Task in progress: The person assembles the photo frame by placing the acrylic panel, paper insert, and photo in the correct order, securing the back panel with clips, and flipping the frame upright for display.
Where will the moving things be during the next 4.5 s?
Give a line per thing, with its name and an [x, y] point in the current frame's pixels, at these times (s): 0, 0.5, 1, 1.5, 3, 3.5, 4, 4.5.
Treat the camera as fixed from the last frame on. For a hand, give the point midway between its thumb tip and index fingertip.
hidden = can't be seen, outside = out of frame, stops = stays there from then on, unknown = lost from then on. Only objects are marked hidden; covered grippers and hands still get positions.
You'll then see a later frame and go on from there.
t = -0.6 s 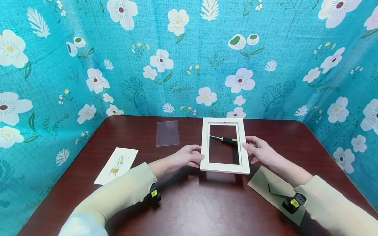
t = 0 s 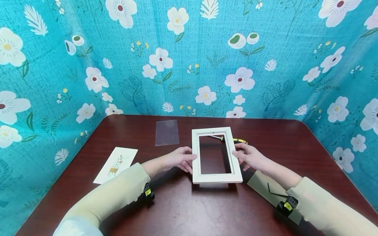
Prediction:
white photo frame: [214, 155] [208, 161] [207, 164] [207, 165] stops
left hand: [199, 156] [194, 160] [193, 161] [193, 161] [194, 159] [188, 146] [167, 125] [170, 126]
right hand: [236, 150] [228, 156] [224, 160] [223, 162] [226, 162] stops

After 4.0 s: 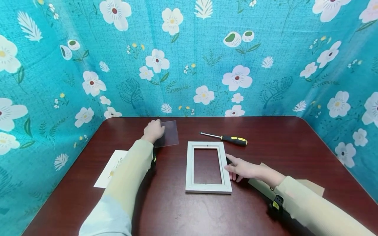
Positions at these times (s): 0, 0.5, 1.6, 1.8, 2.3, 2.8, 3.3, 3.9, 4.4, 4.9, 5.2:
left hand: [165, 126] [168, 127] [169, 132] [168, 132] [167, 131] [164, 131] [161, 132] [162, 138] [159, 133] [156, 128] [157, 130]

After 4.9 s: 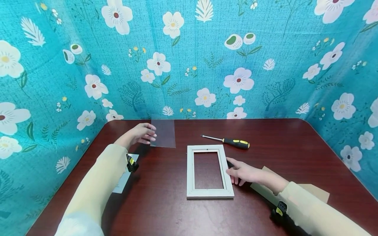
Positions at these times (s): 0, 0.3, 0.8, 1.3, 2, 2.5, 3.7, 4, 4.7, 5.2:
clear acrylic panel: [162, 133] [164, 131] [168, 133] [181, 142] [195, 161] [202, 166] [208, 169] stops
left hand: [157, 131] [158, 133] [161, 135] [171, 143] [186, 157] [193, 160] [200, 163] stops

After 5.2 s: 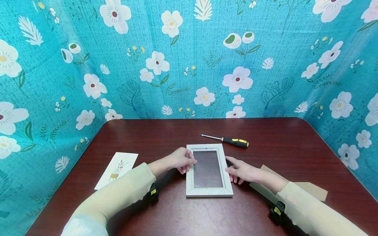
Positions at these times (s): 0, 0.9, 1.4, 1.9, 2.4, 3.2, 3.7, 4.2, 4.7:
left hand: [198, 164] [196, 165] [196, 167] [196, 167] [195, 165] [158, 156] [128, 165] [111, 170] [117, 167]

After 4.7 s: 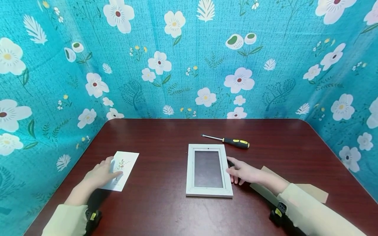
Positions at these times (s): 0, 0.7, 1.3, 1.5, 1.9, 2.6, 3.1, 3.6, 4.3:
card with deer illustration: [119, 170] [119, 170] [120, 170] [119, 170] [120, 169] [120, 168] [122, 171] [126, 160] [137, 148]
left hand: [118, 166] [116, 168] [117, 170] [118, 170] [120, 168] [114, 165] [117, 163] [120, 154] [132, 141]

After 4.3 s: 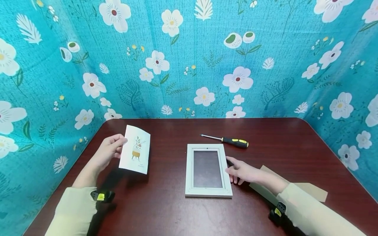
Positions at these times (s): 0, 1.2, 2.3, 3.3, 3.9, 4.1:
card with deer illustration: [135, 149] [176, 140] [193, 148] [197, 161] [200, 166] [203, 168]
left hand: [130, 142] [170, 134] [190, 142] [197, 154] [204, 156] [207, 157]

